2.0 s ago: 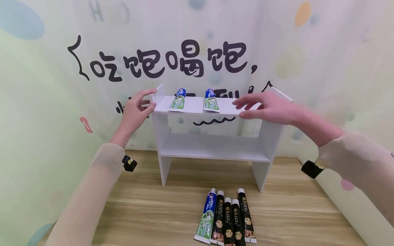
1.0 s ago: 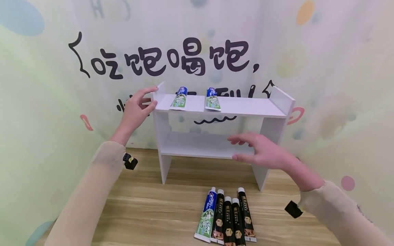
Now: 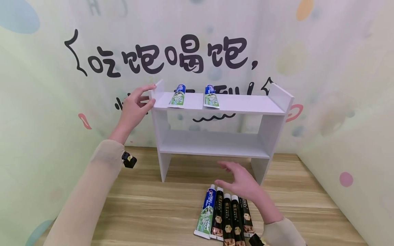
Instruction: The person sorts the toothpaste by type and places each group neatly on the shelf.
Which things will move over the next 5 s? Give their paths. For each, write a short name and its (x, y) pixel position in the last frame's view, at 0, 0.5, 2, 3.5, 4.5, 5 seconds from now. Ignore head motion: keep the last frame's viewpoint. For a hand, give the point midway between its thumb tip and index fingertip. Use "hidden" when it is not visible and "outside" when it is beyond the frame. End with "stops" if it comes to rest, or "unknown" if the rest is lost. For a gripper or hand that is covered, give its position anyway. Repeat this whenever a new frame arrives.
blue and green toothpaste tube: (207, 212) (207, 212) (204, 210) (193, 209) (196, 206) (201, 195)
right hand: (216, 171) (220, 174) (203, 200) (193, 195) (194, 194) (200, 184)

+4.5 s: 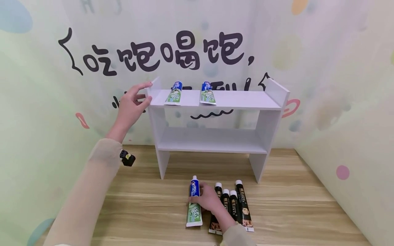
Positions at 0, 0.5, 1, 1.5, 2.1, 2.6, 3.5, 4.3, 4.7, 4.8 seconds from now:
blue and green toothpaste tube: (195, 202) (198, 191) (204, 185) (212, 179) (219, 174) (228, 169) (241, 156) (250, 113) (250, 97) (250, 94)
right hand: (193, 191) (198, 181) (206, 175) (214, 170) (222, 168) (231, 163) (244, 152) (252, 109) (251, 92) (252, 88)

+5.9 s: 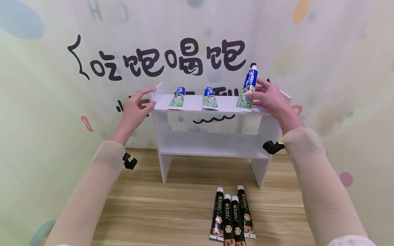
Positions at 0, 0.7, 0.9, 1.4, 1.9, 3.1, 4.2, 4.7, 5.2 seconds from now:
blue and green toothpaste tube: (249, 90) (246, 94) (244, 96) (241, 99) stops
right hand: (249, 86) (248, 91) (245, 93) (242, 98) (241, 100) (241, 98) (247, 122) (241, 158) (241, 177)

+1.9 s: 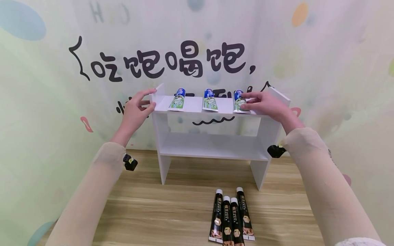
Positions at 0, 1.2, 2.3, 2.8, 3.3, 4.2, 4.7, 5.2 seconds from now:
right hand: (240, 102) (241, 100) (246, 124) (240, 160) (241, 178) (241, 196) (241, 200) (239, 201)

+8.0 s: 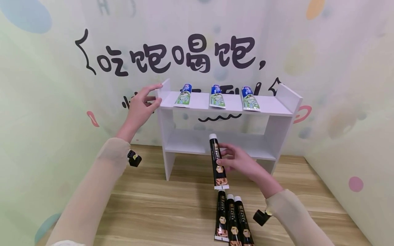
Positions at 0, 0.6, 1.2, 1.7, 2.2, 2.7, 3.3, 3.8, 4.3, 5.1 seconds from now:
black toothpaste tube: (217, 161) (198, 147) (183, 134) (175, 135) (172, 136) (172, 136) (173, 134) (173, 137) stops
right hand: (216, 153) (198, 139) (184, 129) (178, 128) (174, 130) (174, 133) (175, 133) (174, 136) stops

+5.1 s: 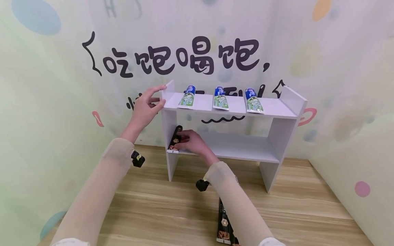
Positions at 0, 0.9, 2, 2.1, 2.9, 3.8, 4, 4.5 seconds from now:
right hand: (175, 139) (202, 146) (236, 188) (237, 193) (242, 211) (243, 213) (244, 213) (244, 209)

